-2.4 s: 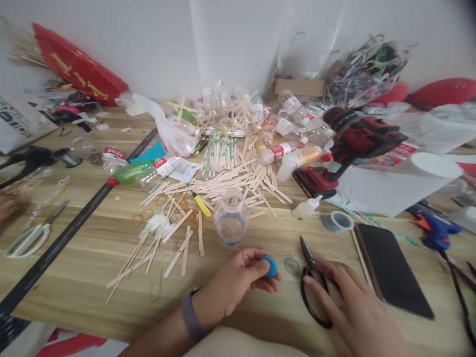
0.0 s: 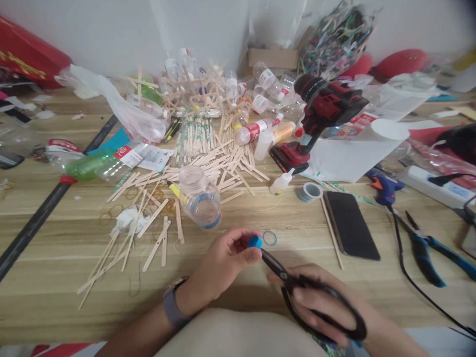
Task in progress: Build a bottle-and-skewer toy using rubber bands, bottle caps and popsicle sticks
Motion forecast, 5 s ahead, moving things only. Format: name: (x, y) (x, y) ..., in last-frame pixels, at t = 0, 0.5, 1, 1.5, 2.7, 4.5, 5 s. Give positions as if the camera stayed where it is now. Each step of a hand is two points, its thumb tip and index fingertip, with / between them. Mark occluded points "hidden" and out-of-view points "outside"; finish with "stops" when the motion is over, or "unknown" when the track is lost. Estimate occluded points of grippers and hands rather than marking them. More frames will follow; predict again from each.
blue bottle cap: (255, 243) (261, 252) (257, 254) (247, 242) (245, 230) (234, 228) (234, 228)
black scissors: (301, 290) (306, 294) (304, 293) (322, 264) (300, 231) stops
cut clear bottle with blue label: (201, 199) (201, 199) (201, 199) (201, 199) (201, 199) (233, 168) (230, 170)
long bamboo skewer: hidden hidden hidden hidden hidden (127, 207) (173, 197)
left hand: (265, 247)/(262, 237) (271, 260)/(266, 246) (272, 264)/(264, 251) (254, 238)/(256, 240) (227, 248)/(230, 276) (132, 196)/(133, 205) (180, 193)/(179, 200)
right hand: (288, 284)/(263, 275) (290, 291)/(266, 288) (292, 294)/(270, 280) (300, 262)/(287, 252) (246, 229)/(239, 230) (231, 175)/(244, 170) (198, 226)/(197, 228)

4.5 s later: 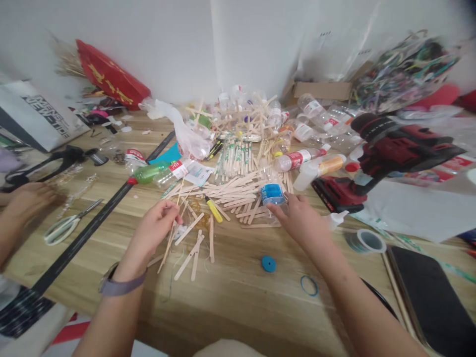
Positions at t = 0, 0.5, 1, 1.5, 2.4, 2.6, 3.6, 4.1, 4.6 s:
long bamboo skewer: (175, 215) (218, 218) (307, 194) (270, 225) (244, 240) (233, 245) (372, 287) (364, 293) (337, 293)
wooden popsicle stick with hole: hidden hidden hidden hidden (202, 229) (196, 227) (248, 234) (262, 247) (263, 248)
left hand: (181, 207)/(179, 214) (225, 215)/(222, 221) (192, 243)/(194, 250) (197, 238)/(196, 243) (207, 234)/(205, 248) (202, 224)/(205, 236) (252, 237)/(247, 244) (265, 252)/(264, 253) (263, 256)/(266, 255)
right hand: (270, 203)/(283, 199) (235, 250)/(232, 252) (266, 263)/(261, 260) (262, 271)/(257, 272) (264, 278)/(251, 271) (262, 286)/(247, 284) (433, 322)/(355, 309) (287, 261)/(281, 258) (287, 264)/(279, 259)

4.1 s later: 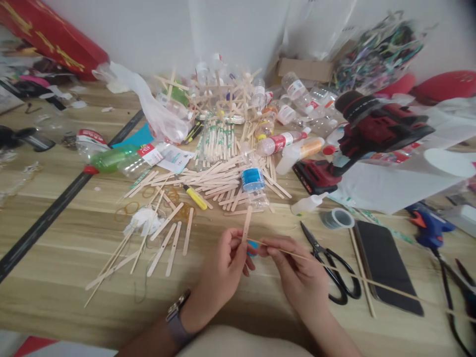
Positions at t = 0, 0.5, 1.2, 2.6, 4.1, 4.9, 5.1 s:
long bamboo skewer: (342, 272) (318, 274) (302, 278) (360, 273) (346, 330) (347, 330) (333, 332)
wooden popsicle stick with hole: (245, 234) (247, 235) (251, 238) (253, 260) (274, 289) stops
left hand: (249, 239)/(248, 240) (246, 243)/(249, 241) (247, 251)/(252, 248) (259, 256)/(259, 248) (266, 299)/(275, 308) (267, 293)/(275, 300) (268, 294)/(274, 301)
right hand: (271, 247)/(264, 244) (270, 250)/(263, 246) (262, 250)/(259, 251) (272, 260)/(272, 264) (280, 293)/(283, 326) (284, 295)/(274, 306) (279, 299)/(274, 309)

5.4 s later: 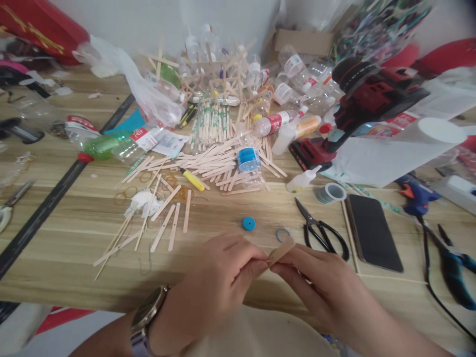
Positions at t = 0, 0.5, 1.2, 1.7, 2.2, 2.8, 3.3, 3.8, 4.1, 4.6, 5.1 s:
long bamboo skewer: (322, 281) (326, 281) (332, 282) (354, 287) (294, 252) (242, 221) (255, 250) (241, 245) (244, 251) hidden hidden
wooden popsicle stick with hole: (272, 258) (275, 260) (274, 256) (281, 252) (271, 230) (258, 204) (271, 232) (249, 234) (253, 241) (249, 246) (257, 258)
left hand: (263, 260)/(267, 270) (266, 262)/(270, 274) (270, 257)/(265, 262) (257, 258)/(255, 268) (233, 219)/(245, 217) (237, 229)/(247, 240) (254, 251)/(264, 262) (251, 241)/(254, 260) (252, 241)/(252, 267) (253, 246)/(252, 264) (254, 254)/(253, 273)
right hand: (276, 263)/(267, 272) (279, 263)/(272, 277) (277, 259)/(275, 276) (283, 256)/(289, 278) unknown

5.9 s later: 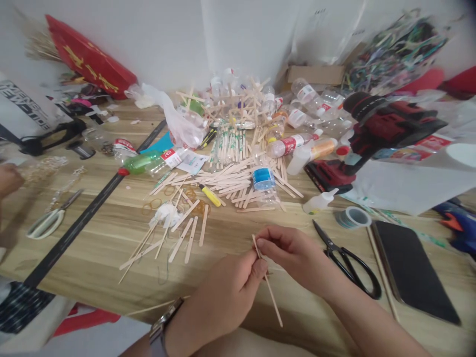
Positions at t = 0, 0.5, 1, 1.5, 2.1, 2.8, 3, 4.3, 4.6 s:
long bamboo skewer: (201, 293) (198, 294) (201, 288) (198, 293) (192, 295) (187, 297) (184, 293) (182, 294) (189, 288)
wooden popsicle stick with hole: (267, 280) (267, 282) (263, 291) (266, 294) (271, 305) (266, 291) (266, 290) (263, 293) (261, 292)
left hand: (264, 258)/(260, 282) (263, 261)/(258, 287) (262, 259)/(255, 290) (264, 262)/(255, 293) (265, 274)/(261, 303) (265, 268)/(264, 290) (264, 270)/(265, 285) (260, 271)/(261, 290) (258, 261)/(257, 287)
right hand: (254, 241)/(258, 256) (262, 247)/(264, 259) (273, 231)/(274, 244) (263, 243)/(254, 248) (264, 250)/(263, 263) (263, 251)/(257, 253) (261, 249)/(259, 254) (261, 251)/(264, 264) (278, 228)/(280, 240)

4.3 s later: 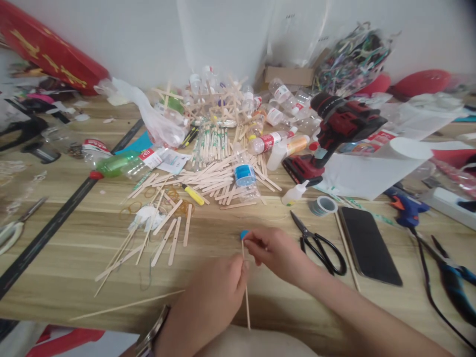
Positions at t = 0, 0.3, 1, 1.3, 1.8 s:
long bamboo skewer: (165, 296) (172, 288) (180, 289) (190, 287) hidden
wooden popsicle stick with hole: (245, 283) (244, 281) (245, 251) (245, 255) (238, 260)
left hand: (242, 262)/(244, 280) (241, 253)/(240, 277) (241, 251)/(247, 264) (246, 252)/(241, 278) (238, 258)/(237, 274)
right hand: (244, 244)/(247, 255) (260, 220)/(262, 231) (246, 257)/(229, 248) (248, 261)/(229, 248) (265, 242)/(256, 230)

